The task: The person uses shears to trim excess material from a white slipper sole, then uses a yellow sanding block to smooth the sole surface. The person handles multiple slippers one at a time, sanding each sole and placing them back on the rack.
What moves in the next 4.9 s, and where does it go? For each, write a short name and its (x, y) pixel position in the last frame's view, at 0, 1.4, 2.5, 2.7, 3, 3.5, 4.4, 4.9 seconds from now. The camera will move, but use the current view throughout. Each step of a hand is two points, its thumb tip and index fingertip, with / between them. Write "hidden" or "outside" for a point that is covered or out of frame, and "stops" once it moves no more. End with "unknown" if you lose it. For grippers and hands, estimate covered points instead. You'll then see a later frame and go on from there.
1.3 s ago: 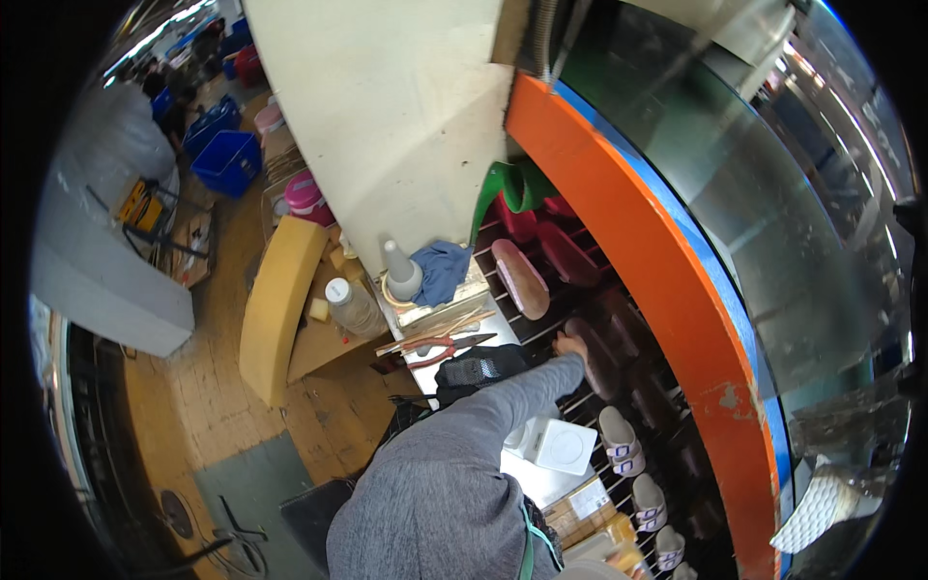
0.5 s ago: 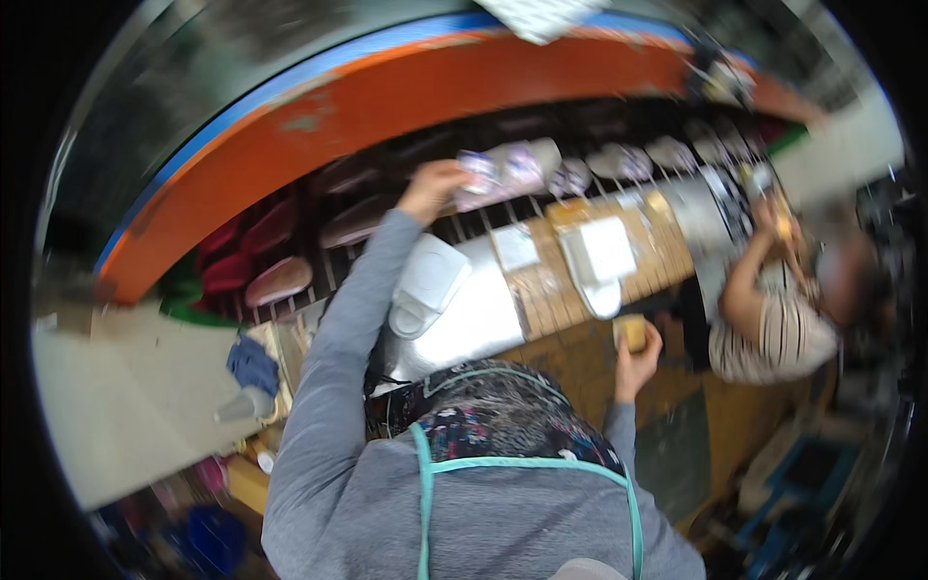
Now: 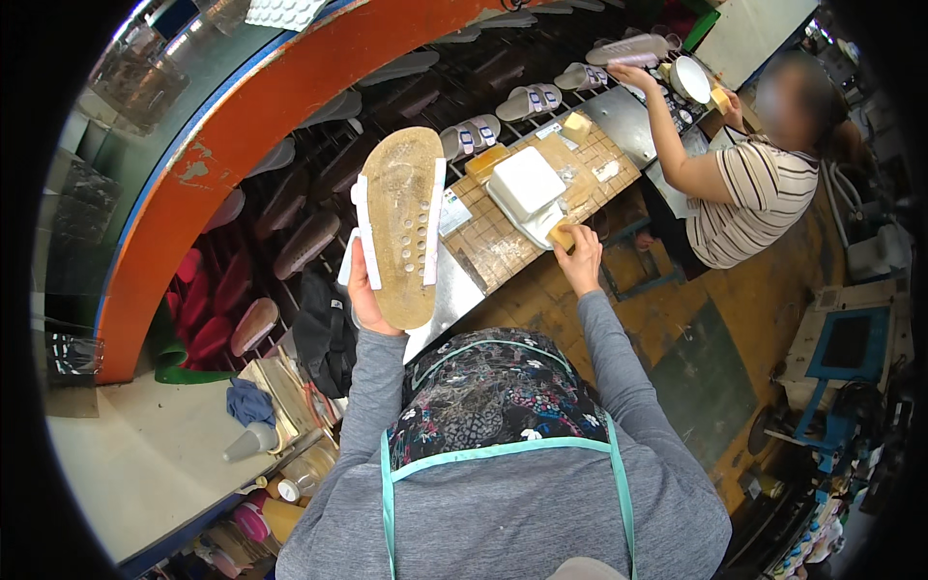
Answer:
lilac buckle slipper with tan sole: (402, 228) (463, 267) (419, 169) (439, 178) (380, 177) (408, 178) (419, 181) (498, 183)
yellow sponge block: (563, 235) (496, 236) (472, 295) (479, 248) (470, 290) (499, 263) (487, 291) (512, 298)
left hand: (346, 249)/(387, 221) (416, 263)/(456, 238) (369, 210)/(425, 169) (372, 208)/(424, 166) (330, 204)/(368, 162) (349, 208)/(392, 171) (366, 189)/(411, 154) (440, 198)/(488, 177)
right hand: (557, 246)/(563, 233) (498, 267)/(506, 230) (468, 310)/(491, 265) (473, 278)/(491, 239) (475, 309)/(471, 279) (477, 278)/(506, 250) (494, 307)/(490, 277) (507, 319)/(531, 285)

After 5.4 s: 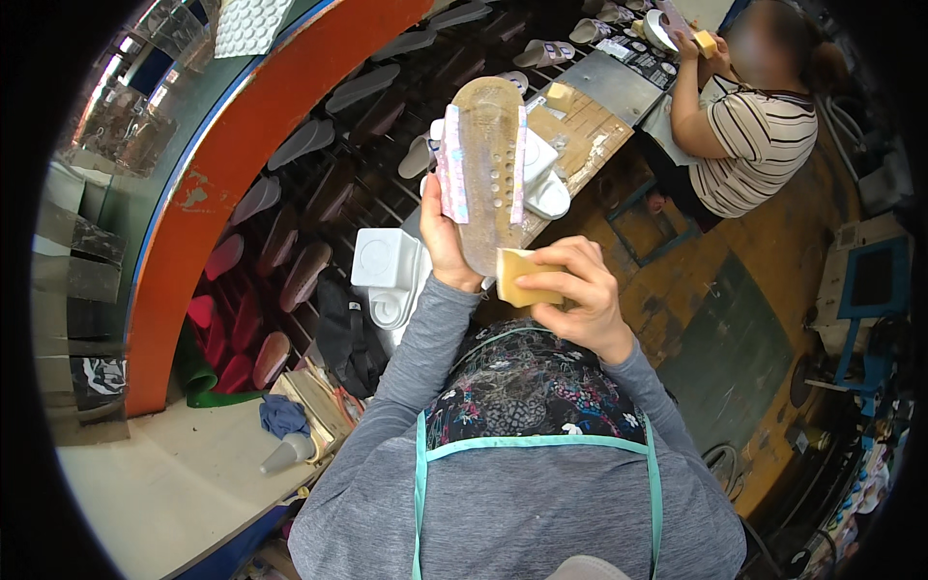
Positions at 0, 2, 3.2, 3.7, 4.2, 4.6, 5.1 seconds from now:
lilac buckle slipper with tan sole: (486, 174) (444, 242) (479, 202) (456, 155) (424, 149) (424, 184) (385, 201)
yellow sponge block: (528, 277) (460, 289) (498, 234) (499, 263) (496, 221) (503, 211) (473, 250)
left hand: (428, 178)/(468, 154) (389, 192)/(430, 182) (439, 135)/(467, 157) (394, 97)/(429, 104) (350, 122)/(388, 110) (351, 143)/(386, 128) (305, 188)/(333, 151)
right hand: (544, 296)/(527, 274) (487, 311)/(466, 281) (518, 257)/(499, 226) (515, 284)/(498, 255) (510, 255)/(503, 221) (516, 240)/(501, 207) (473, 272)/(481, 238)

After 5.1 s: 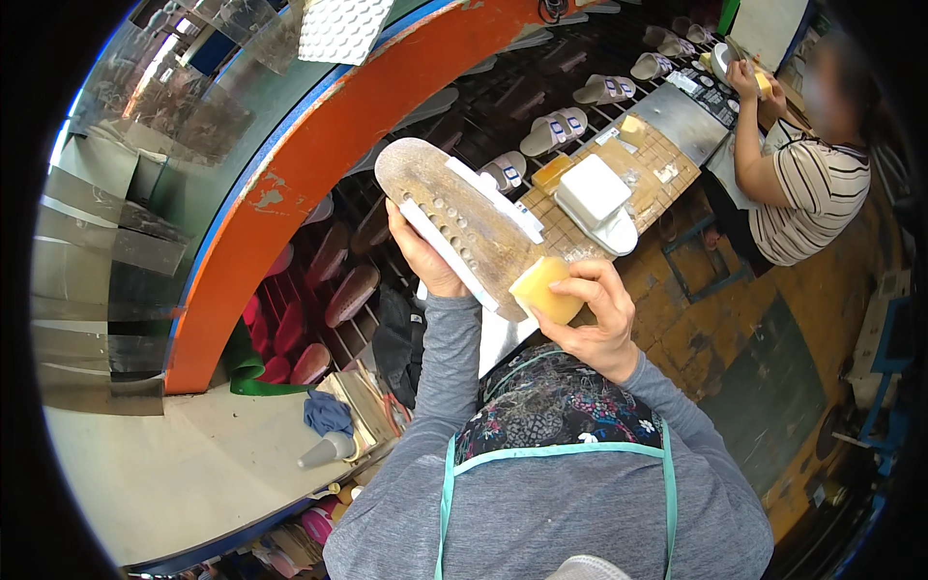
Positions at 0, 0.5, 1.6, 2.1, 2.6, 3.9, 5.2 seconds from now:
lilac buckle slipper with tan sole: (461, 228) (450, 237) (473, 239) (453, 236) (430, 236) (395, 237) (401, 247)
lilac buckle slipper with tan sole: (502, 173) (502, 173) (502, 173) (502, 173) (502, 173) (502, 173) (511, 191)
yellow sponge block: (547, 290) (561, 278) (534, 281) (539, 301) (532, 286) (532, 249) (638, 250)
left hand: (382, 206)/(412, 171) (385, 213)/(414, 184) (404, 202)/(437, 192) (394, 198)/(428, 196) (370, 209)/(389, 201) (358, 245)/(366, 235) (509, 201)/(500, 218)
right hand: (542, 310)/(557, 281) (545, 293)/(567, 271) (541, 307)/(545, 279) (534, 312)/(541, 285) (542, 301)/(531, 280) (542, 263)/(535, 242) (635, 262)/(641, 247)

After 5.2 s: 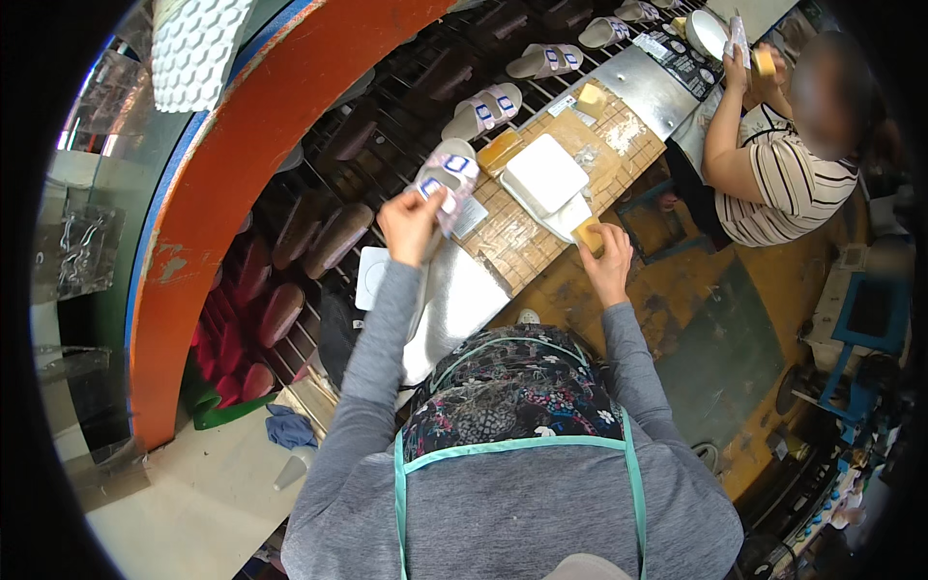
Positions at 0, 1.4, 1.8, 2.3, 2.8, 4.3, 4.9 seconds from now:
lilac buckle slipper with tan sole: (444, 181) (509, 319) (488, 330) (494, 288) (468, 234) (383, 233) (423, 218)
yellow sponge block: (589, 235) (532, 304) (511, 320) (507, 346) (524, 352) (465, 314) (527, 329)
left hand: (442, 193)/(433, 211) (432, 297)/(493, 264) (422, 307)/(480, 273) (417, 267)/(490, 233) (395, 263)/(454, 201) (325, 269)/(354, 218) (358, 234)/(402, 183)
right hand: (585, 247)/(592, 231) (541, 328)/(548, 313) (526, 342)/(516, 326) (523, 362)/(507, 351) (525, 369)/(541, 332) (475, 335)/(472, 318) (534, 341)/(524, 326)

